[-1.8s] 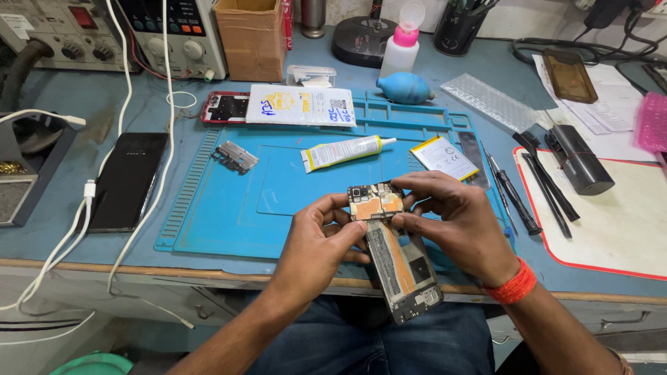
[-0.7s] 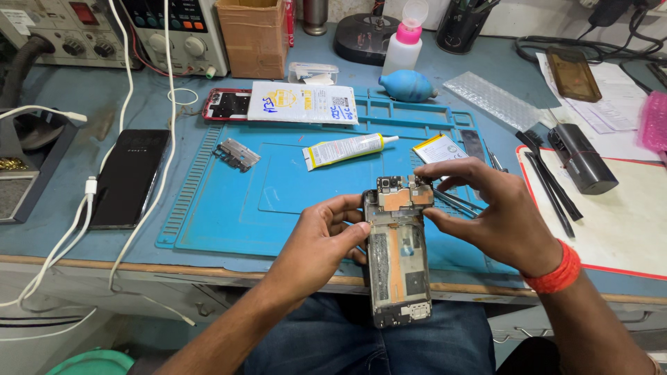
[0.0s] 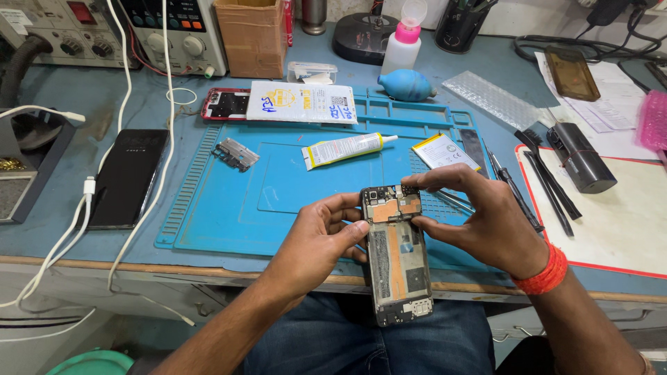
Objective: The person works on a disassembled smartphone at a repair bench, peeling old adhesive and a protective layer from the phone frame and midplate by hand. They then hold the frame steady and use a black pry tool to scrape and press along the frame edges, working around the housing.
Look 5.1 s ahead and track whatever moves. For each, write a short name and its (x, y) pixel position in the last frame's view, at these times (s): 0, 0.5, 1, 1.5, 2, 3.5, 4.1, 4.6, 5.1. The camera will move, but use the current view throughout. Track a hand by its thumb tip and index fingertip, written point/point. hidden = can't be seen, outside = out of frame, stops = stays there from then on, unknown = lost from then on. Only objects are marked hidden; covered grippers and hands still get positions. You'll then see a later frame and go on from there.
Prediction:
disassembled smartphone frame: (397, 258) (397, 260) (392, 267) (386, 256) (389, 264) (383, 266) (388, 268) stops
phone motherboard with copper foil: (393, 204) (390, 205) (383, 210) (378, 201) (387, 211) (382, 218) (387, 212) stops
left hand: (370, 223)/(381, 205) (369, 225)/(382, 209) (373, 221)/(381, 210) (359, 210)/(372, 199) (366, 221)/(381, 207) (352, 215)/(374, 215) (366, 225)/(380, 198) stops
right hand: (416, 225)/(421, 180) (414, 227)/(417, 184) (407, 230)/(409, 191) (435, 188)/(421, 165) (421, 209)/(412, 210) (414, 216)/(403, 208) (419, 208)/(405, 206) (419, 208)/(403, 215) (413, 208)/(419, 229)

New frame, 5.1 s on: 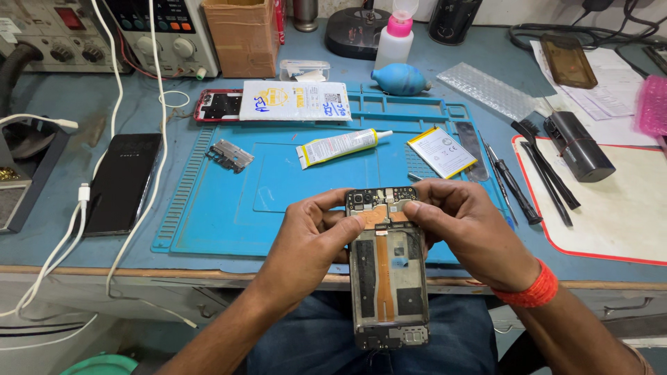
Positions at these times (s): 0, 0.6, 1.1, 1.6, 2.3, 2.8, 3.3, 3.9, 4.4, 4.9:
disassembled smartphone frame: (386, 268) (388, 266) (396, 269) (388, 269) (382, 264) (377, 263) (373, 267) (372, 265) (374, 266) (378, 251)
phone motherboard with copper foil: (381, 208) (385, 208) (390, 204) (384, 207) (382, 207) (378, 208) (373, 213) (374, 211) (372, 212) (362, 197)
left hand: (363, 217)/(377, 197) (364, 220)/(376, 194) (346, 206)/(377, 193) (363, 213)/(374, 196) (374, 231)/(371, 192) (369, 227)/(366, 193) (366, 227)/(361, 199) (369, 227)/(362, 187) (370, 227)/(361, 190) (362, 215)/(348, 179)
right hand: (410, 202)/(416, 224) (411, 209)/(398, 218) (418, 201)/(419, 218) (412, 207)/(394, 211) (409, 211)/(411, 229) (405, 215)/(409, 229) (397, 221)/(394, 228) (399, 220)/(388, 221) (400, 219)/(390, 224) (417, 192)/(389, 194)

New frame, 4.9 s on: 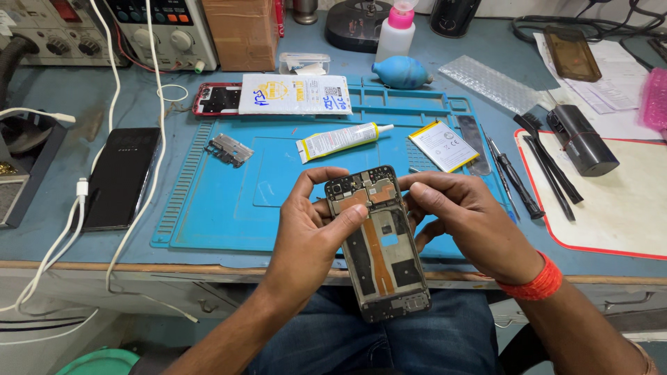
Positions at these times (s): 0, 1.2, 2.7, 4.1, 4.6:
disassembled smartphone frame: (378, 246) (391, 276) (387, 299) stops
phone motherboard with copper foil: (363, 192) (360, 216) (367, 244) stops
left hand: (363, 209)/(348, 173) (376, 235)/(370, 194) (372, 264)/(373, 218) stops
right hand: (418, 187)/(390, 189) (419, 241)/(415, 245) (422, 288)/(425, 290) stops

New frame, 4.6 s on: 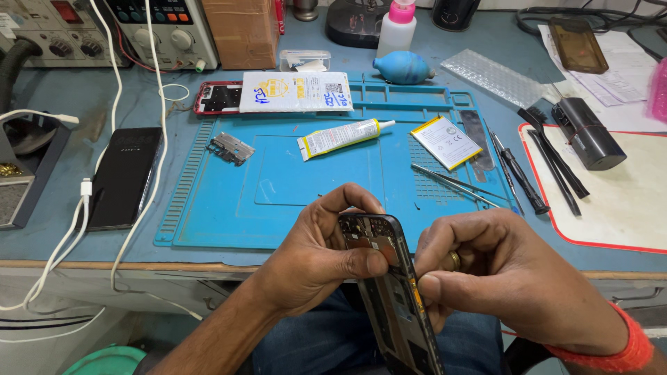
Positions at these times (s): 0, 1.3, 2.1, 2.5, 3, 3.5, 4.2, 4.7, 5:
disassembled smartphone frame: (391, 296) (394, 211) (387, 214) (390, 216) (384, 215) (383, 213) (389, 214) stops
left hand: (375, 258)/(375, 212) (373, 225)/(373, 208) (376, 227)/(376, 210) (377, 230)/(377, 212) (377, 226)/(376, 210) (376, 221)/(375, 208) (381, 213)/(384, 215) stops
right hand: (429, 285)/(429, 286) (420, 221)/(416, 200) (409, 222)/(408, 205) (410, 224)/(411, 208) (408, 225)/(397, 210) (406, 225)/(395, 208) (406, 225)/(399, 212) (405, 222)/(403, 209) (405, 221)/(407, 207)

